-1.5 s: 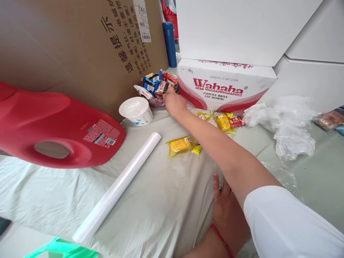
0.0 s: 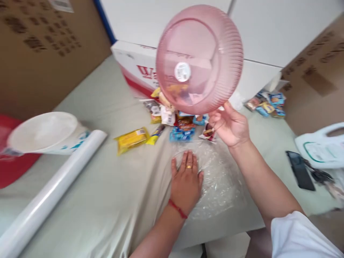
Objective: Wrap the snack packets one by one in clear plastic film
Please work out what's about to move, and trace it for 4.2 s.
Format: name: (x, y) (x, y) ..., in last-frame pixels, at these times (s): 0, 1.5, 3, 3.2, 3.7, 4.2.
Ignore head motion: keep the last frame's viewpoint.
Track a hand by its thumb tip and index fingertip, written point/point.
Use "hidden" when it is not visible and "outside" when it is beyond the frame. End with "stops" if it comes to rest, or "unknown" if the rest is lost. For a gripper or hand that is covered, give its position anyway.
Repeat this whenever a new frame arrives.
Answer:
pink translucent plastic bowl: (199, 60) (289, 114) (278, 103) (283, 102) (274, 103) hidden
right hand: (220, 105)/(225, 104) (281, 126)/(281, 128) (277, 112)/(282, 108) (262, 110)/(261, 106) (256, 99)/(256, 98) unknown

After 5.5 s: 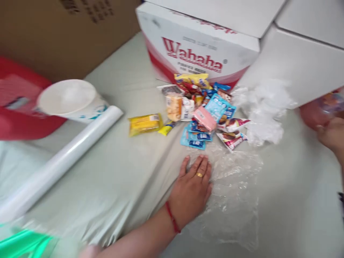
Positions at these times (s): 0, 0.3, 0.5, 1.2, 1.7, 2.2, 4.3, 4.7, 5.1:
pink translucent plastic bowl: (320, 112) outside stops
white paper cup with blue print: (74, 102) (74, 102) (74, 102) (130, 104) (238, 86) (280, 89) outside outside outside

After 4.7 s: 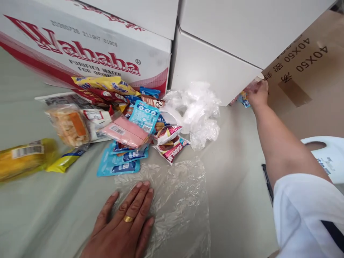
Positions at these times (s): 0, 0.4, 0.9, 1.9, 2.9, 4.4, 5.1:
white paper cup with blue print: (264, 91) (258, 84) stops
pink snack packet: (126, 133) (126, 133) (126, 133) (127, 137) (153, 240) (164, 226) (164, 226)
orange cracker packet: (70, 127) (70, 127) (70, 127) (70, 127) (70, 127) (70, 127) (187, 199)
left hand: (151, 221)/(157, 192) (152, 223)/(155, 193) (144, 219)/(144, 188) (139, 227)/(135, 191) (130, 224)/(136, 191) (122, 224)/(121, 188) (106, 246)/(121, 224)

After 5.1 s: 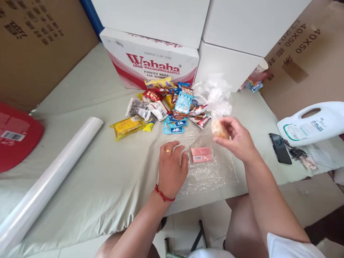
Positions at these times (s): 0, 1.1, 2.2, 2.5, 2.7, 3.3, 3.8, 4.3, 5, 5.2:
orange cracker packet: (219, 128) (205, 152) (205, 152) (205, 152) (205, 152) (208, 152) (206, 151) (202, 154) (200, 152) (199, 152)
clear plastic film sheet: (204, 163) (202, 157) (202, 147) (198, 147) (199, 147) (206, 148) (204, 148) (200, 150) stops
left hand: (183, 152)/(185, 147) (203, 192)/(208, 188) (177, 146)/(173, 143) (161, 138)/(160, 137) (181, 155)/(185, 151) (205, 160)/(210, 152) (205, 159)/(208, 152) (203, 162)/(209, 158) unknown
right hand: (211, 138)/(215, 122) (224, 173)/(227, 173) (228, 143)/(226, 146) (221, 145)/(222, 148) (221, 145)/(220, 149) (215, 132)/(211, 132) (198, 133)/(197, 132) (211, 155)/(208, 160) (210, 165)/(200, 154) (204, 163)/(196, 151)

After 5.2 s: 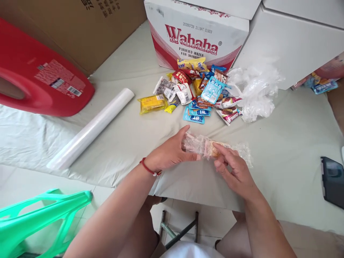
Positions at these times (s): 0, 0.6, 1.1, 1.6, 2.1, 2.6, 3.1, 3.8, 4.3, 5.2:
orange cracker packet: (214, 149) (220, 148) (220, 147) (225, 152) (220, 150) (225, 153) (223, 151) (218, 139) (231, 141) (310, 113)
clear plastic film sheet: (216, 149) (226, 151) (225, 149) (225, 151) (221, 150) (224, 153) (222, 153) (216, 137) (229, 142) (310, 114)
left hand: (200, 158)/(192, 127) (208, 145)/(217, 143) (214, 145)/(212, 124) (221, 150)/(211, 146) (222, 152)/(215, 148) (230, 152)/(221, 147) (233, 152)/(221, 137) (227, 163)/(246, 164) (221, 142)/(218, 140) (220, 152)/(220, 150)
right hand: (216, 162)/(211, 146) (212, 164)/(203, 158) (222, 172)/(210, 171) (242, 158)/(234, 152) (231, 148)/(230, 155) (243, 151)/(239, 152) (239, 158)/(233, 153) (243, 151)/(227, 148) (246, 145)/(232, 139) (318, 104)/(317, 106)

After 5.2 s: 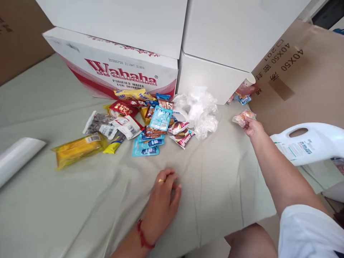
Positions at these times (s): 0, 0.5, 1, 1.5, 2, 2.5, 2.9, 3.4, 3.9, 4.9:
orange cracker packet: (245, 118) (241, 112) (236, 102) stops
clear plastic film sheet: (245, 118) (241, 112) (236, 102) stops
small folded clear plastic film: hidden hidden hidden (179, 112) (179, 171) (173, 180) (164, 172) (169, 172) (180, 171) (184, 170)
small folded clear plastic film: hidden hidden hidden (180, 112) (182, 169) (175, 177) (200, 159) (200, 153) (199, 148) (199, 148)
left hand: (179, 184)/(181, 180) (179, 184)/(186, 179) (165, 209)/(175, 213) (171, 206)/(179, 203) (160, 170)/(170, 172) (166, 173)/(169, 170) (156, 166)/(157, 164) (165, 176)/(159, 171) (167, 167)/(172, 169) (180, 181)/(180, 182)

